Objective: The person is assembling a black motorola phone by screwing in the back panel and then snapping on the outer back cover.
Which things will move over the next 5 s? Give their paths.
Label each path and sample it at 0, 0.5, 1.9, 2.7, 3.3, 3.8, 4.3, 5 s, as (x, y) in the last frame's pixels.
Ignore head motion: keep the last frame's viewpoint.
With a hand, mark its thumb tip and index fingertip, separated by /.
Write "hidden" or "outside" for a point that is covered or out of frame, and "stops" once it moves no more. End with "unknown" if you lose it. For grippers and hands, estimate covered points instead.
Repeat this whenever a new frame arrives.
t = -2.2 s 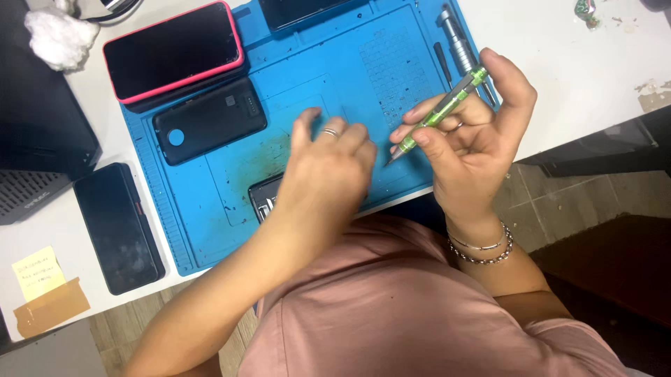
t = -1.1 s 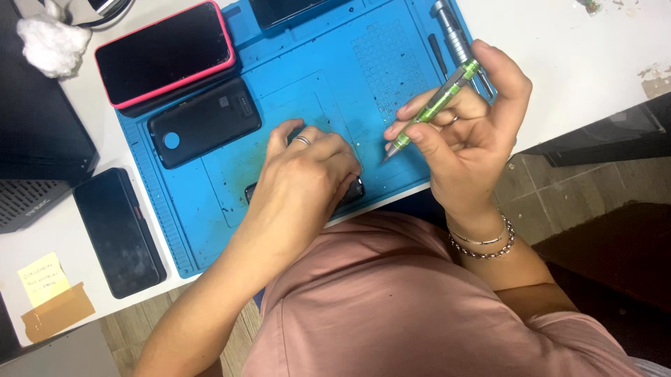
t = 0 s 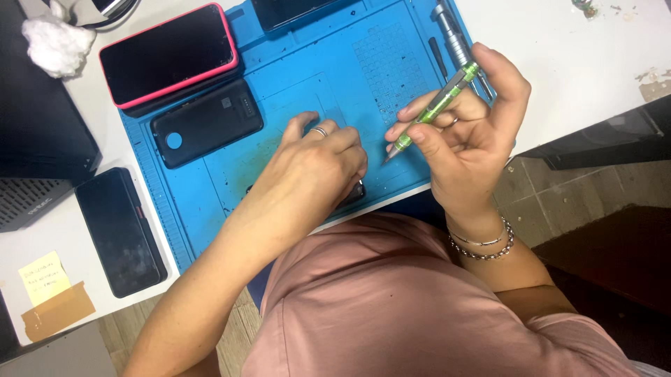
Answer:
green precision screwdriver: (436, 107) (436, 107) (435, 108) (430, 110) (387, 156) (379, 159) (362, 182) (361, 183)
left hand: (352, 170)/(348, 183) (355, 171)/(354, 173) (365, 184)/(354, 201) (351, 192)/(353, 183) (341, 202)/(332, 164) stops
right hand: (408, 125)/(477, 56) (409, 124)/(479, 55) (412, 122)/(480, 54) (404, 122)/(470, 59) (371, 180)/(410, 125) (367, 181)/(399, 129) (374, 190)/(374, 162) (372, 190)/(372, 165)

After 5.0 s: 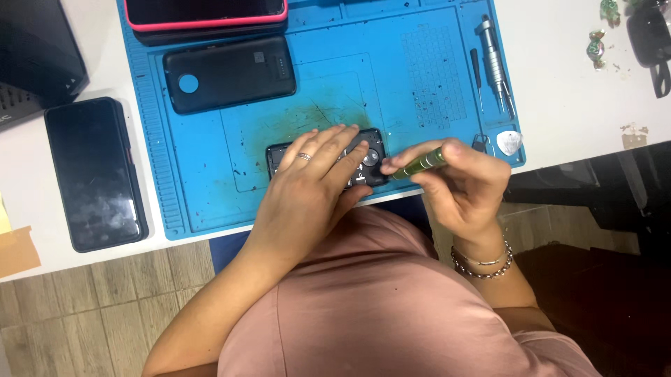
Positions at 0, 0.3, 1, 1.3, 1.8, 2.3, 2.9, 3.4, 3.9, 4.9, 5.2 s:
right hand: (419, 175)/(450, 145) (395, 175)/(450, 147) (387, 180)/(442, 138) (405, 178)/(444, 148) (402, 180)/(454, 146) (415, 180)/(435, 140) (406, 183)/(438, 147) (412, 179)/(441, 145) (410, 181)/(437, 148) (414, 173)/(456, 146) (405, 183)/(421, 141)

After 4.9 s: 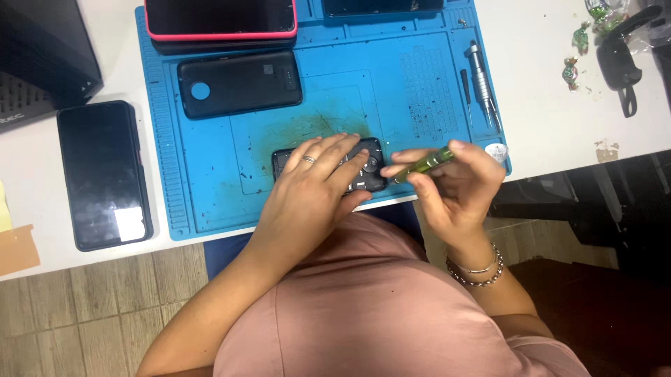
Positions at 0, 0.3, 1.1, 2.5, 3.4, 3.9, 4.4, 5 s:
green precision screwdriver: (421, 165) (407, 170) (490, 118) (474, 121) stops
left hand: (368, 192)/(366, 152) (366, 194)/(364, 154) (368, 191)/(366, 146) (391, 155)/(392, 158) (398, 164)/(394, 168) (405, 162)/(399, 168) (399, 157)/(396, 163) (400, 162)/(398, 166)
right hand: (412, 177)/(452, 151) (404, 186)/(421, 145) (463, 124)/(557, 85) (448, 134)/(523, 87) stops

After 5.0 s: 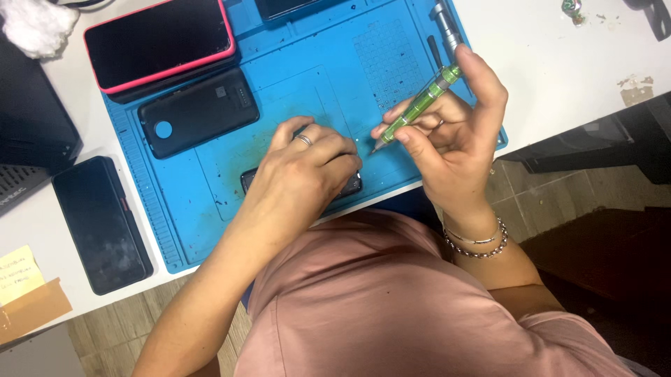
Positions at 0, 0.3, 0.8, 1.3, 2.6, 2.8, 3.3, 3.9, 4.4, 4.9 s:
green precision screwdriver: (418, 106) (418, 105) (417, 106) (376, 125) (374, 127) (374, 127) (368, 142) (367, 136) (362, 145) (361, 147)
left hand: (354, 164)/(353, 168) (348, 163)/(354, 165) (352, 165)/(351, 170) (340, 196)/(336, 168) (332, 194)/(341, 179) (332, 194)/(343, 178) (331, 196)/(341, 179) (329, 198)/(336, 177) stops
right hand: (395, 129)/(465, 58) (395, 130)/(463, 56) (395, 128)/(459, 55) (362, 154)/(392, 85) (363, 152)/(394, 88) (360, 154)/(392, 89) (357, 171)/(383, 115) (354, 157)/(378, 99) (365, 161)/(375, 113) (351, 167)/(376, 116)

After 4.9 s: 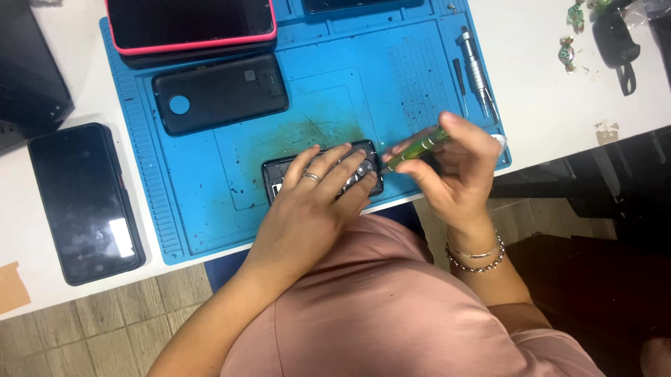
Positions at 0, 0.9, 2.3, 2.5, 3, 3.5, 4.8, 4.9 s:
green precision screwdriver: (417, 148) (446, 126) (452, 125) (455, 126) (468, 101) (422, 125) (472, 83) (461, 79)
left hand: (357, 197)/(372, 176) (367, 197)/(369, 177) (370, 189)/(372, 161) (366, 195)/(366, 154) (362, 190)/(358, 152) (361, 190)/(366, 166) stops
right hand: (396, 167)/(446, 120) (442, 128)/(496, 113) (438, 130)/(480, 137) (442, 131)/(485, 127) (457, 98)/(506, 56) (410, 130)/(451, 88) (465, 84)/(510, 79) (452, 88)/(475, 91)

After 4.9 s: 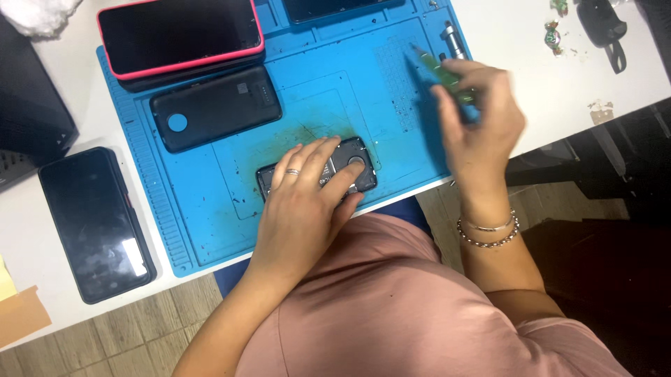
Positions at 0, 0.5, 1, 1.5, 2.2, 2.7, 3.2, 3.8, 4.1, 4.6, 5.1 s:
green precision screwdriver: (442, 73) (427, 83) stops
silver precision screwdriver: (457, 50) (457, 50) (457, 50) (467, 58) (423, 122) (402, 125) (397, 132) (396, 140) stops
right hand: (436, 83)/(459, 84) (492, 78)/(497, 84) (492, 76)/(496, 72) (466, 67)/(467, 44) (415, 135)/(474, 59) (395, 140)/(423, 92) (391, 150)/(419, 101) (381, 168)/(422, 116) (380, 164)/(426, 111) (390, 156)/(414, 116) (382, 168)/(426, 116)

